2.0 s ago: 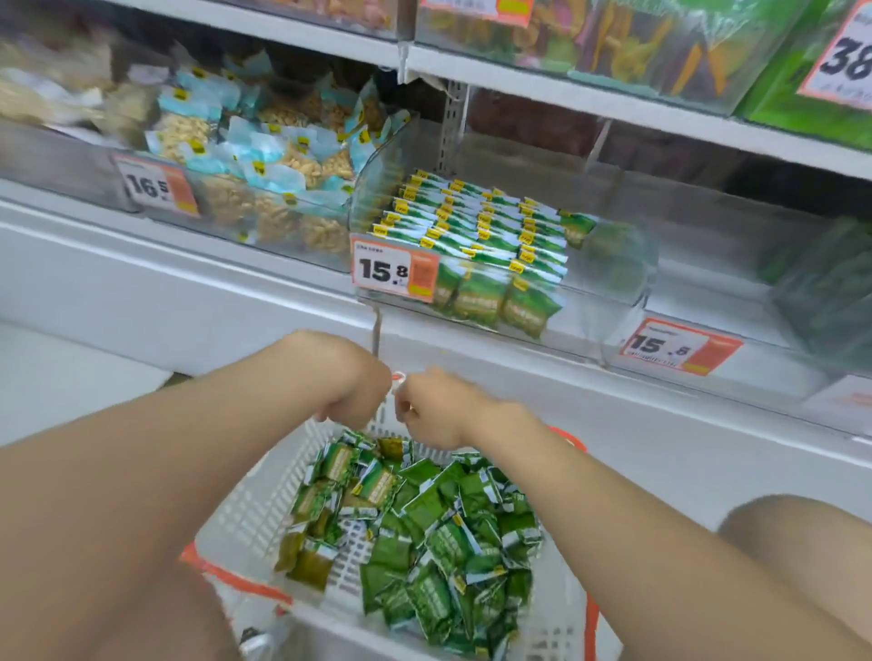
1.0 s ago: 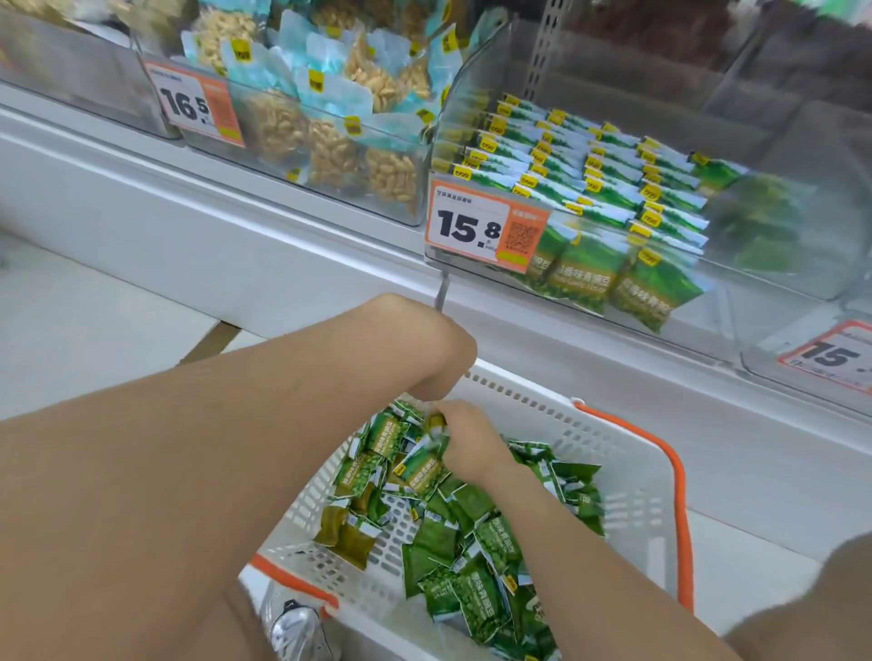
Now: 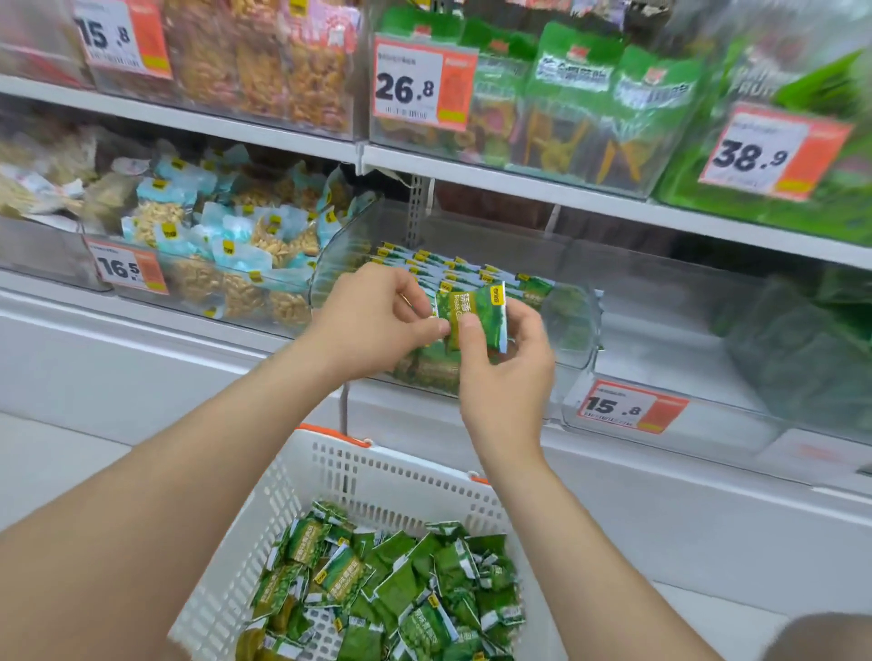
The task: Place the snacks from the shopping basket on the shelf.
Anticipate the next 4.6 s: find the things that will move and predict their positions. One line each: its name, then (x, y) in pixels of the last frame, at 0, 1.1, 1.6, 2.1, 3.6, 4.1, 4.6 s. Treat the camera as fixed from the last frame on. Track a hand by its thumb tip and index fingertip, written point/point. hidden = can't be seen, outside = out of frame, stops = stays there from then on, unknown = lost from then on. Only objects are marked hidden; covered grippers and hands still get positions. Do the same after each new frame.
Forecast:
green and gold pea snack packet: (473, 316) hidden hidden (535, 298) stops
green snack packet with pale blue edge: hidden hidden hidden hidden (443, 506) (453, 378) (496, 350)
left hand: (446, 323)/(424, 317) (482, 323)/(486, 329) (481, 321)/(480, 330) (435, 320)/(430, 305) (413, 530)/(440, 466) (434, 367)/(441, 367) (467, 318)/(468, 333)
right hand: (474, 315)/(487, 305) (530, 290)/(525, 270) (538, 288)/(533, 268) (485, 313)/(469, 312) (456, 495)/(439, 493) (472, 378)/(462, 377) (473, 348)/(479, 343)

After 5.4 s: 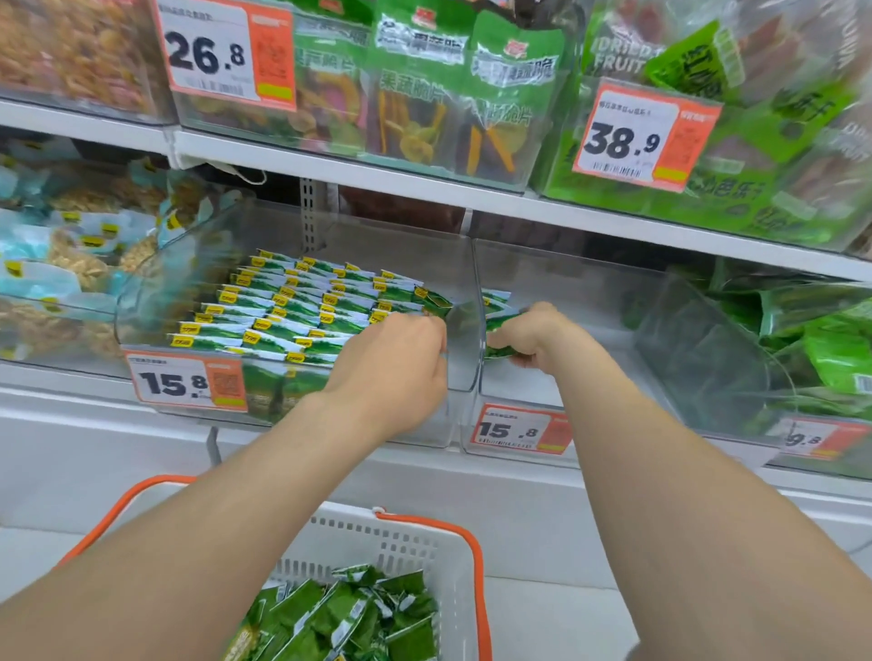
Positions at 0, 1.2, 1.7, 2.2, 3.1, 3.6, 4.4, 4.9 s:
left hand: (429, 348)/(436, 348) (446, 359)/(427, 379) (446, 356)/(431, 374) (446, 354)/(433, 376) (379, 333)/(363, 350) (363, 348)/(342, 361) (262, 338)/(263, 321) (164, 615)/(181, 617)
right hand: (485, 343)/(511, 333) (479, 333)/(503, 299) (485, 330)/(509, 311) (485, 330)/(510, 325) (451, 259)/(457, 265) (392, 295)/(399, 305) (311, 322)/(307, 325) (261, 633)/(255, 621)

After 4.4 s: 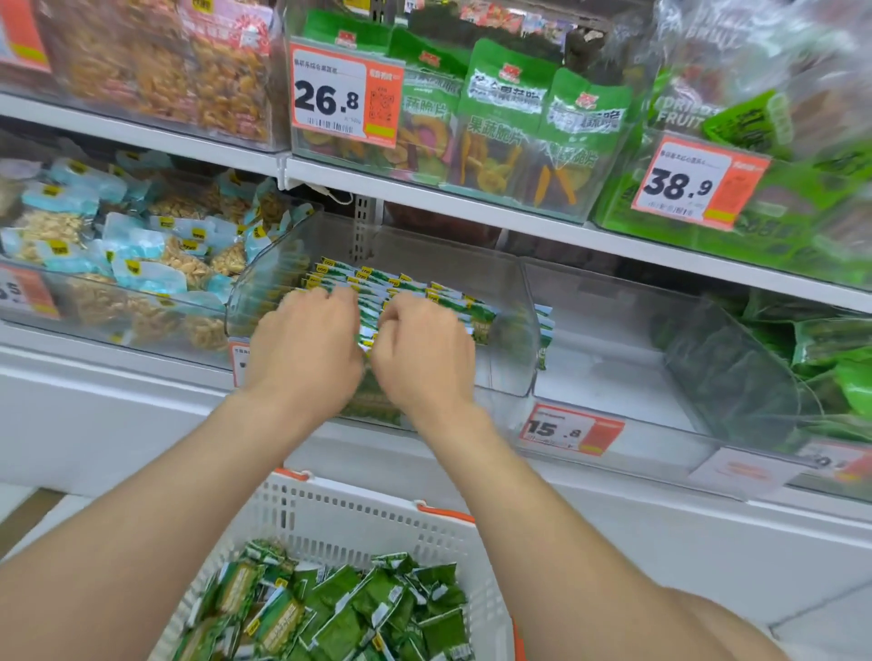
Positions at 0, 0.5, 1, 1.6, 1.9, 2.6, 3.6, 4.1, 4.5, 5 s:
green and gold pea snack packet: hidden hidden hidden hidden (284, 591) (417, 377) (471, 346) (488, 337) (482, 341) hidden
left hand: (347, 340)/(348, 325) (245, 579)/(259, 583) outside outside (266, 599)/(279, 574) (399, 382)/(396, 347) (418, 346)/(416, 357) (417, 346)/(400, 369) (416, 348)/(409, 372) (413, 346)/(398, 375)
right hand: (392, 328)/(385, 331) (333, 601)/(325, 591) (310, 621)/(297, 625) (303, 606)/(299, 616) (331, 536)/(331, 547) (425, 397)/(436, 378) (500, 305)/(487, 288) (486, 307)/(477, 289) stops

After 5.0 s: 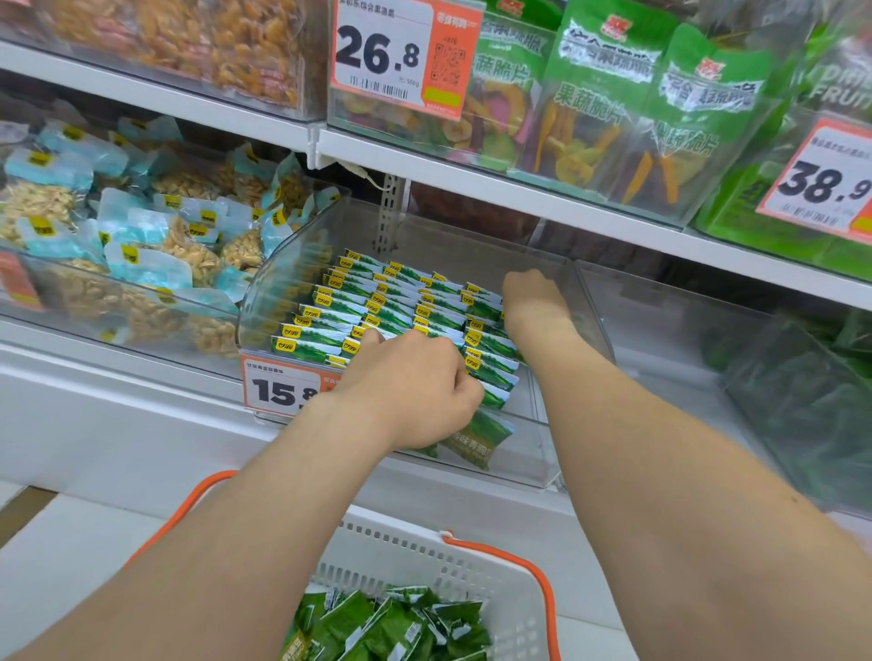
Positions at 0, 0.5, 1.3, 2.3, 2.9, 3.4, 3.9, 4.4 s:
green and gold pea snack packet: (281, 649) (281, 649) (281, 649) hidden (408, 456) (494, 311) (507, 317) (510, 341)
left hand: (462, 367)/(441, 400) (446, 351)/(448, 343) outside (303, 628)/(327, 614) (409, 440)/(442, 433) (538, 317)/(545, 287) (520, 309)/(522, 295) (519, 332)/(527, 317)
right hand: (539, 317)/(523, 301) (481, 341)/(471, 322) outside (389, 581)/(387, 586) (425, 512)/(440, 430) (650, 366)/(633, 332) (630, 344)/(614, 319) (626, 339)/(606, 317)

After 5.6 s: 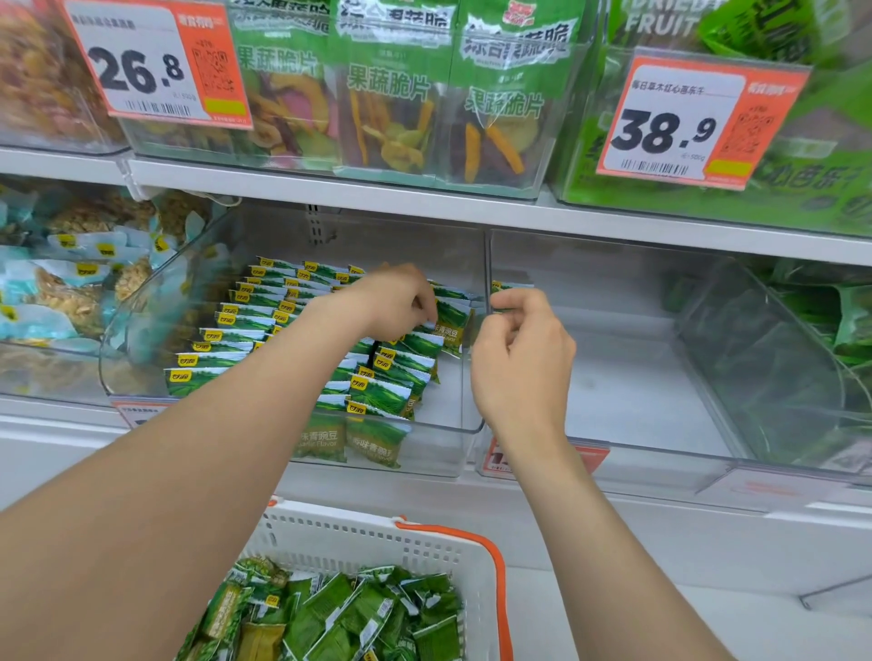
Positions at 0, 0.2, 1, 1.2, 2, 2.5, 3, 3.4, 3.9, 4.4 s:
green and gold pea snack packet: (451, 320) (454, 319) (451, 316) (456, 321) (447, 328) (452, 335) (442, 340) (442, 340) (453, 336) (442, 350)
left hand: (420, 306)/(429, 317) (445, 315)/(446, 290) (468, 327)/(412, 313) (437, 343)/(407, 300) (441, 326)/(429, 298) (440, 306)/(423, 297) (400, 307)/(397, 296) (374, 306)/(397, 283) (438, 343)/(440, 313) (442, 326)/(448, 297)

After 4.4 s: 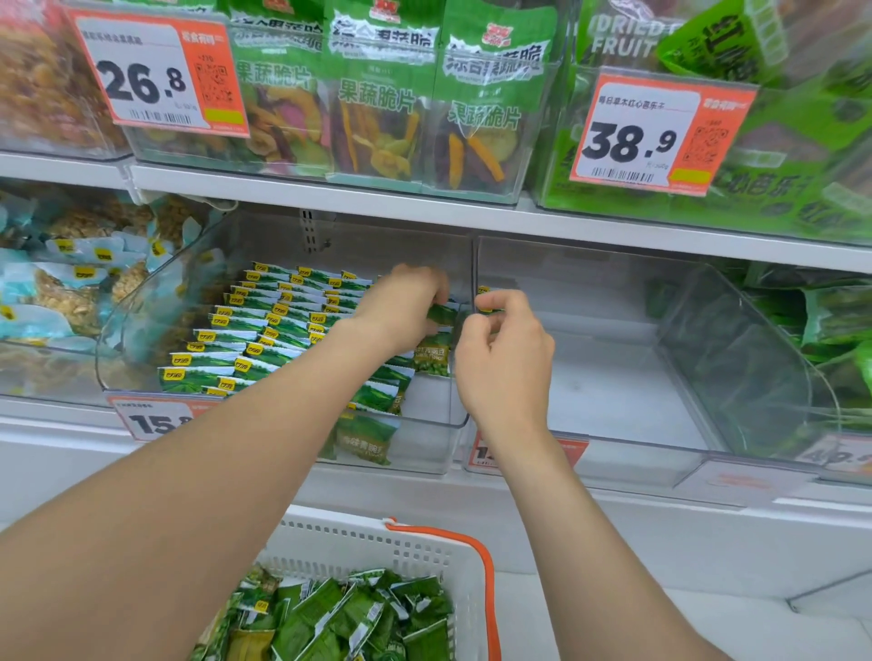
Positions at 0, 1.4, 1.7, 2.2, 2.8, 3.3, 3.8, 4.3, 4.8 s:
green pea snack packet with olive back: hidden hidden outside (311, 600) (316, 457) (415, 303) hidden hidden hidden
left hand: (431, 329)/(437, 301) outside outside (302, 556)/(305, 561) (300, 467)/(301, 442) (334, 395)/(322, 412) stops
right hand: (487, 321)/(476, 303) outside (286, 650)/(271, 647) (350, 619)/(303, 561) (357, 415)/(346, 397) (418, 313)/(432, 289) (433, 324)/(418, 307) (428, 336)/(420, 305) (434, 324)/(419, 309)

